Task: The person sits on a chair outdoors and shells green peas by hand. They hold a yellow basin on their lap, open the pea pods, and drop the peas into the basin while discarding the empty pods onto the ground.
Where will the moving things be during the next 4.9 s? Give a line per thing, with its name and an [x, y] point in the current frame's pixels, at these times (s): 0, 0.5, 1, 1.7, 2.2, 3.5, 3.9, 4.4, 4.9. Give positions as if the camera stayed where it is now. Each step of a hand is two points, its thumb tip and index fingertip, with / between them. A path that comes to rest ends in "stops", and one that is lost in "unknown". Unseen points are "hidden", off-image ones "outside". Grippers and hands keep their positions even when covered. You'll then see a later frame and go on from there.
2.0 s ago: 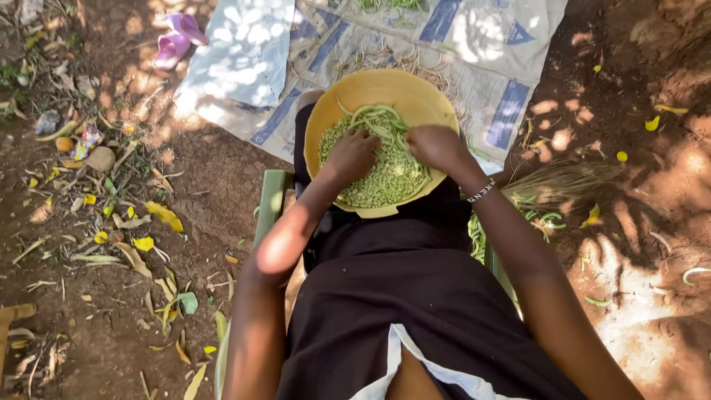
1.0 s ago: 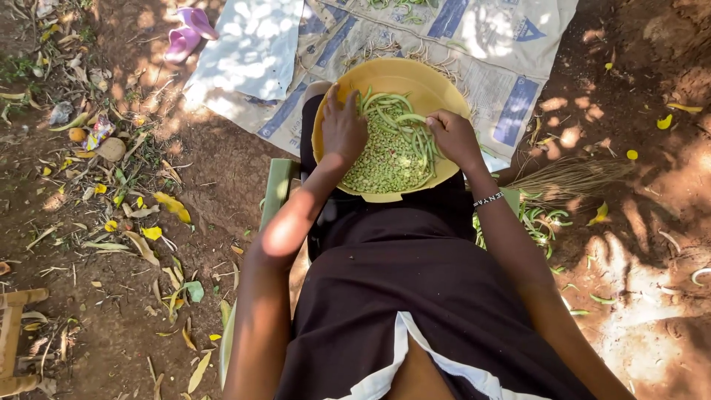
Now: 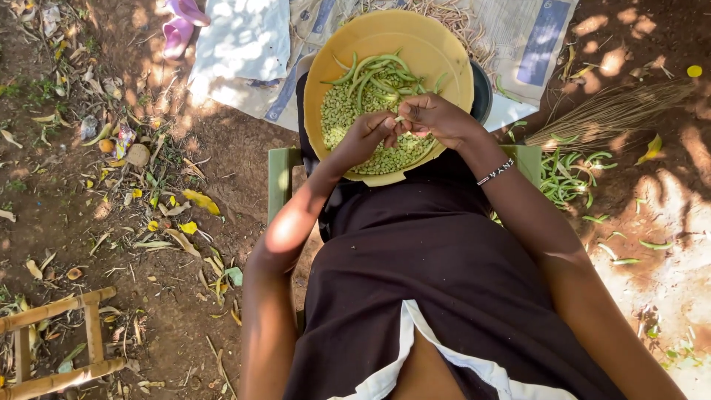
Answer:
green pea pod: [398, 119] [397, 105] [375, 115] [389, 116] [386, 119] [402, 110] [389, 108] [392, 105] [401, 111]
left hand: [391, 117]/[405, 133] [386, 102]/[400, 120] [373, 95]/[386, 94] [383, 102]/[396, 108] [381, 99]/[393, 96] [385, 105]/[393, 109] [381, 103]/[383, 108] [385, 102]/[390, 111] [390, 108]/[392, 116]
right hand: [400, 106]/[400, 123] [406, 99]/[389, 103] [408, 110]/[397, 107] [374, 137]/[382, 134] [379, 139]/[383, 135] [399, 96]/[395, 107] [388, 106]/[389, 113] [394, 103]/[391, 114] [401, 100]/[399, 108]

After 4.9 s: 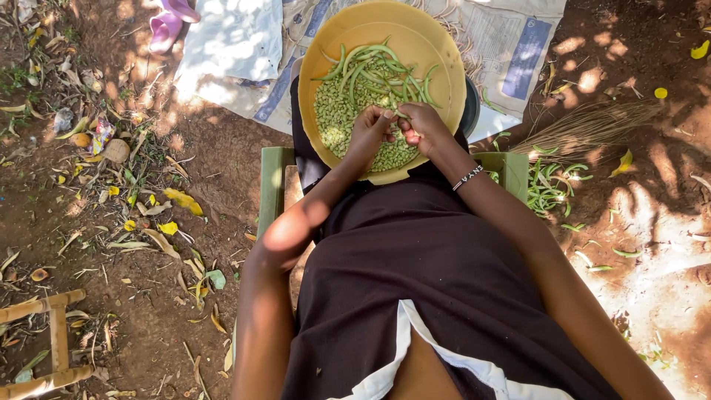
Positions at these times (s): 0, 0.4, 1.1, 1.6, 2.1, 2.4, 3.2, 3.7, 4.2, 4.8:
green pea pod: [399, 114] [386, 109] [394, 111] [388, 109] [558, 120] hidden hidden hidden hidden hidden
green pea pod: hidden hidden hidden hidden hidden hidden [389, 84] [395, 83] [401, 104] [408, 115]
left hand: [388, 111]/[390, 119] [369, 105]/[375, 108] [381, 104]/[387, 107] [391, 107]/[386, 101] [363, 108]/[365, 105] [374, 112]/[377, 112] [367, 112]/[371, 110] [373, 113]/[374, 113] [389, 119]/[375, 99] [397, 124]/[399, 116]
right hand: [399, 104]/[396, 112] [397, 99]/[397, 100] [397, 93]/[392, 97] [395, 99]/[396, 105] [567, 115]/[551, 113] [558, 151]/[556, 138] [399, 93]/[402, 89] [410, 82]/[410, 49] [413, 104]/[397, 96] [420, 103]/[405, 106]

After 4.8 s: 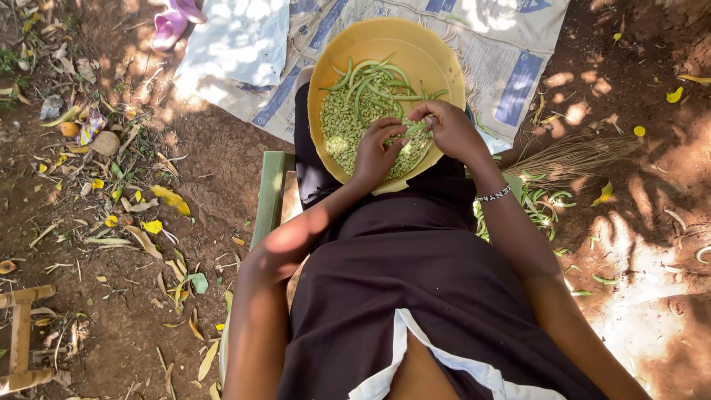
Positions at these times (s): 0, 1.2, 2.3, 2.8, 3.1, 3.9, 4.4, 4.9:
green pea pod: [416, 129] [411, 150] [420, 117] [424, 106] [411, 108] [409, 117] [414, 113] [416, 114]
left hand: [404, 137]/[406, 129] [415, 151]/[415, 149] [411, 122]/[401, 126] [412, 112]/[403, 112] [415, 114]/[406, 101] [393, 122]/[401, 131] [389, 122]/[400, 129] [387, 115]/[395, 132]
right hand: [429, 118]/[414, 120] [418, 153]/[407, 156] [432, 114]/[425, 112] [437, 106]/[430, 99] [427, 112]/[417, 98] [422, 104]/[416, 100] [406, 111]/[398, 112] [403, 118]/[398, 114]

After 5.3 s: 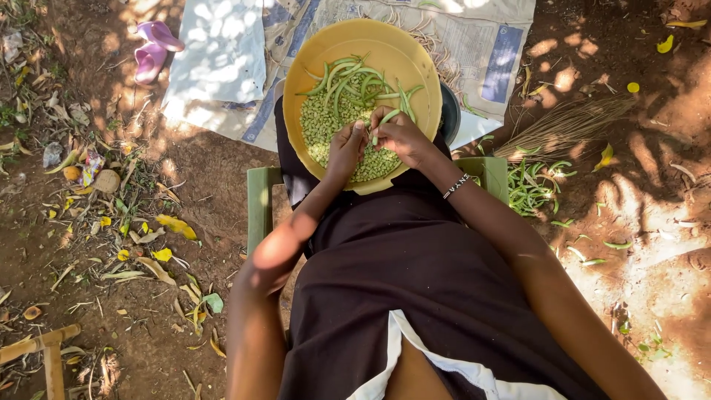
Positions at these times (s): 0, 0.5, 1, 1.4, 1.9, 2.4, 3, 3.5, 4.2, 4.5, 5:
left hand: [358, 122]/[369, 142] [352, 123]/[369, 142] [361, 125]/[366, 129] [357, 125]/[364, 134] [357, 124]/[365, 136] [360, 123]/[363, 131] [332, 116]/[330, 113] [373, 130]/[383, 141] [369, 124]/[374, 142] [363, 119]/[370, 140] [364, 123]/[367, 141]
right hand: [371, 131]/[369, 126] [364, 128]/[364, 123] [371, 125]/[368, 119] [369, 130]/[367, 124] [366, 135]/[365, 128] [370, 123]/[369, 118] [387, 102]/[373, 108] [378, 105]/[378, 121] [368, 116]/[374, 128] [369, 124]/[367, 123] [375, 113]/[370, 119]

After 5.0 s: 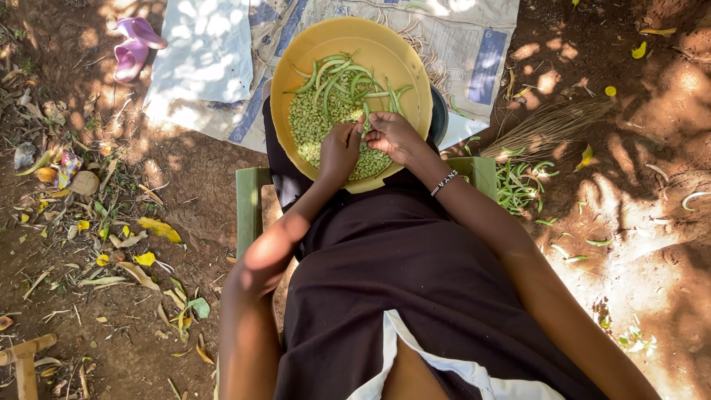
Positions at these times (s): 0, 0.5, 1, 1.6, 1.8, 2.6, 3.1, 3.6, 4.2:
green pea pod: [366, 119] [375, 126] [366, 129] [369, 125] [371, 124] [362, 127] [362, 124] [355, 126] [349, 123]
left hand: [355, 123]/[358, 142] [364, 128]/[362, 149] [359, 126]/[364, 143] [363, 128]/[368, 132] [367, 129]/[371, 128] [364, 127]/[360, 129] [361, 124]/[360, 132] [362, 123]/[357, 123] [359, 122]/[353, 121]

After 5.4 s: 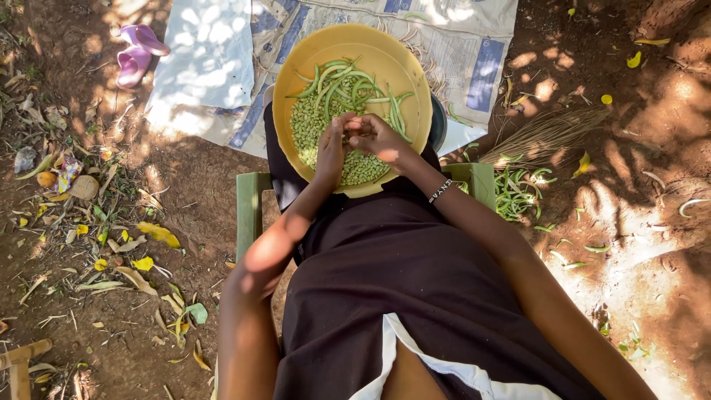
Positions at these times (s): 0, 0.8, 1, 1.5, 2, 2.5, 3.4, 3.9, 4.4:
green pea pod: [349, 129] [344, 127] [358, 127] [436, 100] hidden hidden hidden hidden hidden
green pea pod: hidden hidden hidden hidden hidden hidden [360, 135] [361, 155] [359, 137]
left hand: [334, 118]/[352, 113] [315, 118]/[331, 106] [349, 128]/[357, 104] [371, 145]/[374, 121] [376, 168]/[391, 169] [375, 175]/[376, 175] [354, 132]/[357, 129] [365, 156]/[372, 158] [356, 134]/[362, 137]
right hand: [347, 138]/[351, 124] [355, 137]/[344, 123] [361, 128]/[354, 115] [430, 107]/[429, 92] [514, 180]/[512, 172] [374, 115]/[368, 112] [364, 142]/[361, 142] [367, 158]/[374, 172] [366, 132]/[360, 145]

